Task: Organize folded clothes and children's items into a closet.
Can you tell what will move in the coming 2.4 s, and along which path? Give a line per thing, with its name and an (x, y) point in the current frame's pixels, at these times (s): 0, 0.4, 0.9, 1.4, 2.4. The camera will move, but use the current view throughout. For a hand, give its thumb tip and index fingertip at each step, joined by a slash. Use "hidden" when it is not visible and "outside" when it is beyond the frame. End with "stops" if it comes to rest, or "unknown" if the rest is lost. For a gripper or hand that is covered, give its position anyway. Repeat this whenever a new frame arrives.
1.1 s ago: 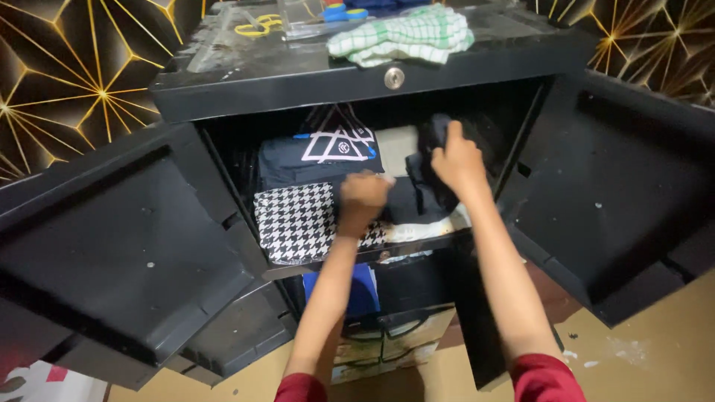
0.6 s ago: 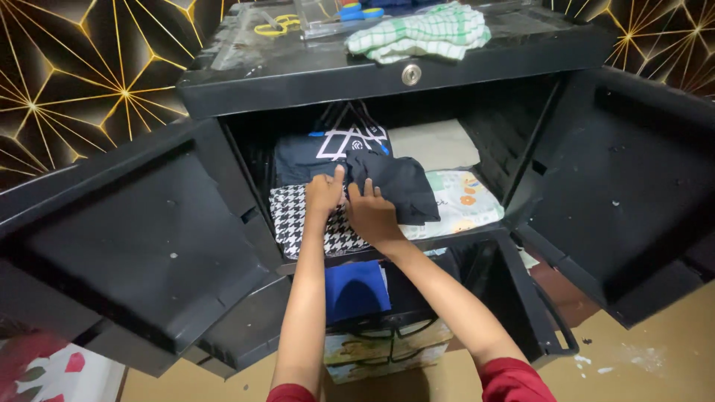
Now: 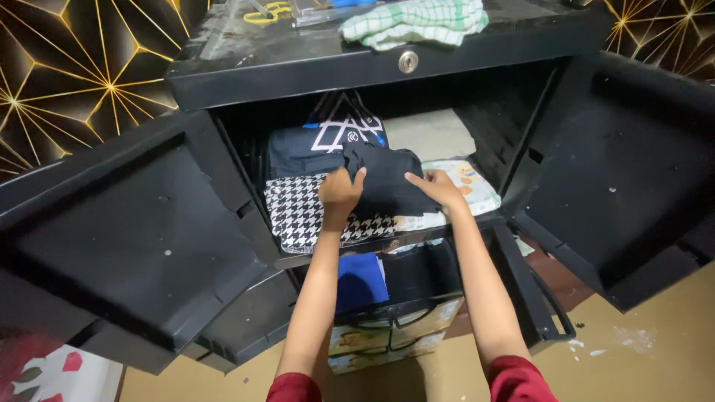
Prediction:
black folded garment: (389, 181) (384, 181) (371, 225) (354, 270) (330, 190)
left hand: (364, 170)/(347, 182) (352, 172)/(336, 164) (325, 208)/(330, 217) (309, 254)/(305, 238) (289, 177)/(291, 170)
right hand: (408, 178)/(422, 187) (412, 176)/(408, 163) (405, 208)/(396, 203) (391, 249)/(384, 244) (359, 167)/(363, 157)

